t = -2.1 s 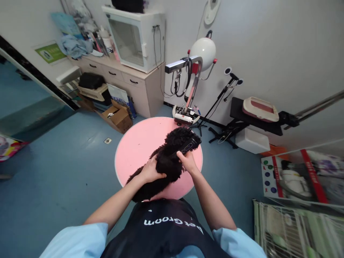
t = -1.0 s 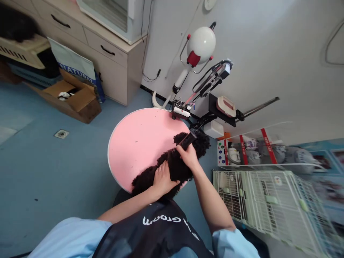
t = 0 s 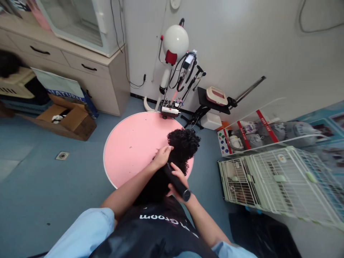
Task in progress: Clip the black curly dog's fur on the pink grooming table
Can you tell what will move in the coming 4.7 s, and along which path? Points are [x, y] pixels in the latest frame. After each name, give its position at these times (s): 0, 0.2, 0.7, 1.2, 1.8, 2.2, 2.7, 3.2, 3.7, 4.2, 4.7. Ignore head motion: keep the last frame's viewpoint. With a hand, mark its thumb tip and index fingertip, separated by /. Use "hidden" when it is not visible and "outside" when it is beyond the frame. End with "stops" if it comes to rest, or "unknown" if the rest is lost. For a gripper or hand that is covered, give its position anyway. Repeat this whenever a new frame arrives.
black electric hair clipper: [193, 151] [200, 156] [188, 154] [186, 157] [189, 159] [189, 165] [187, 159] [177, 163] [171, 177] [199, 158] [202, 160]
black curly dog: [169, 163] [171, 165] [169, 166] [168, 170] [167, 170] [166, 170] [166, 169] [166, 168] [169, 165] [175, 170] [177, 172]
left hand: [168, 146]/[173, 149] [175, 162]/[172, 151] [171, 176]/[170, 153] [168, 170]/[169, 154] [182, 159]/[185, 152] [184, 156]/[184, 150] [188, 154]/[187, 145] [186, 152]/[185, 145] [185, 151]/[180, 144] [173, 183]/[176, 160] [181, 158]/[181, 156]

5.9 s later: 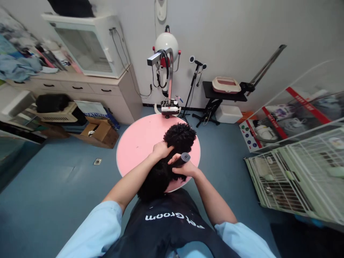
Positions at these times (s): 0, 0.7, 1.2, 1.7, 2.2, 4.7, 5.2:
black electric hair clipper: [181, 161] [186, 154] [183, 159] [162, 175] [151, 174] [167, 153] [157, 169]
black curly dog: [166, 162] [166, 162] [163, 163] [162, 164] [162, 165] [157, 167] [155, 168]
left hand: [174, 146]/[171, 146] [174, 143]/[169, 144] [171, 153]/[172, 147] [167, 154]/[171, 146] [170, 153]/[173, 146] [173, 156]/[177, 152] [171, 156]/[172, 152]
right hand: [174, 168]/[173, 162] [172, 158]/[172, 158] [166, 162]/[167, 160] [152, 176]/[156, 172] [144, 174]/[151, 169] [153, 152]/[162, 153] [144, 167]/[148, 166]

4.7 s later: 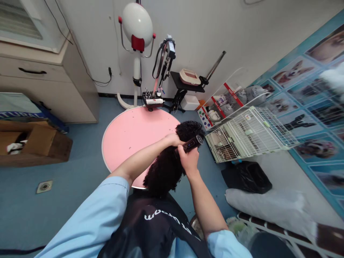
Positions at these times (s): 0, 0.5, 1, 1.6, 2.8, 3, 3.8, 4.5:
black electric hair clipper: [191, 144] [186, 159] [190, 173] [193, 169] [164, 190] [186, 190] [197, 160] [186, 178]
black curly dog: [171, 160] [171, 160] [176, 158] [176, 160] [176, 159] [179, 160] [178, 157] [177, 158]
left hand: [187, 146]/[184, 142] [187, 146]/[180, 143] [179, 162]/[175, 142] [181, 155]/[176, 142] [182, 154]/[177, 142] [181, 156]/[177, 142] [178, 152]/[174, 142] [178, 156]/[173, 142]
right hand: [178, 147]/[183, 145] [172, 163]/[174, 160] [179, 176]/[181, 169] [181, 170]/[181, 167] [158, 193]/[162, 186] [178, 188]/[182, 185] [190, 161]/[188, 160] [176, 177]/[176, 176]

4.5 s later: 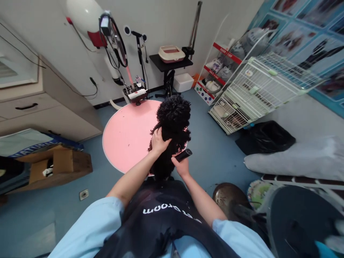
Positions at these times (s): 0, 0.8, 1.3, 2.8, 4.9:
black electric hair clipper: [182, 156] [177, 173] [173, 174] [159, 138] [188, 151]
left hand: [169, 138]/[161, 127] [172, 134]/[164, 123] [172, 133]/[165, 122] [174, 130]/[172, 121] [170, 133]/[165, 122]
right hand: [172, 157]/[172, 156] [168, 169]/[172, 167] [163, 171]/[168, 168] [149, 143]/[152, 141] [177, 154]/[182, 148]

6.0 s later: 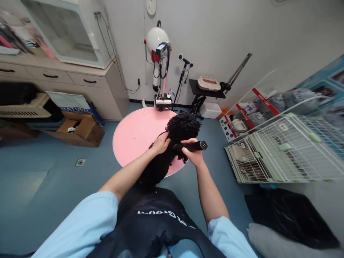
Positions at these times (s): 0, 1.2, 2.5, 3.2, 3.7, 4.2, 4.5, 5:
black electric hair clipper: [192, 146] [182, 153] [189, 158] [199, 137] [186, 148] [206, 144] [192, 130] [191, 134]
left hand: [169, 139]/[170, 132] [167, 145]/[162, 134] [189, 129]/[189, 127] [193, 119]/[190, 120] [192, 116]/[190, 118] [191, 117]/[190, 119] [190, 114]/[188, 117] [190, 119]/[191, 118]
right hand: [181, 150]/[184, 144] [173, 159]/[175, 154] [182, 159]/[185, 155] [191, 138]/[194, 135] [185, 154]/[184, 153] [203, 141]/[200, 141] [185, 133]/[184, 131] [186, 138]/[185, 136]

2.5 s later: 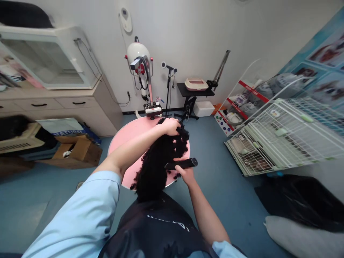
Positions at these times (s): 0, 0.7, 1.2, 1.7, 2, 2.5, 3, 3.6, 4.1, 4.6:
black electric hair clipper: [183, 164] [189, 140] [180, 154] [198, 146] [182, 134] [182, 138] [184, 151] [182, 154] [183, 153] [185, 154]
black curly dog: [159, 159] [161, 151] [163, 152] [162, 153] [161, 154] [163, 155] [164, 154] [163, 152] [161, 151] [161, 146]
left hand: [179, 134]/[179, 131] [181, 123]/[179, 124] [180, 120]/[179, 122] [180, 121]/[179, 123] [177, 119]/[177, 122] [179, 123]/[179, 122] [167, 141]/[163, 137] [170, 127]/[167, 121] [167, 114]/[168, 116] [183, 138]/[187, 139]
right hand: [175, 166]/[178, 161] [181, 143]/[184, 139] [179, 160]/[178, 159] [195, 144]/[193, 144] [176, 139]/[174, 137] [178, 143]/[177, 141] [177, 153]/[176, 148] [175, 157]/[175, 153] [176, 155]/[176, 152] [176, 154]/[177, 151]

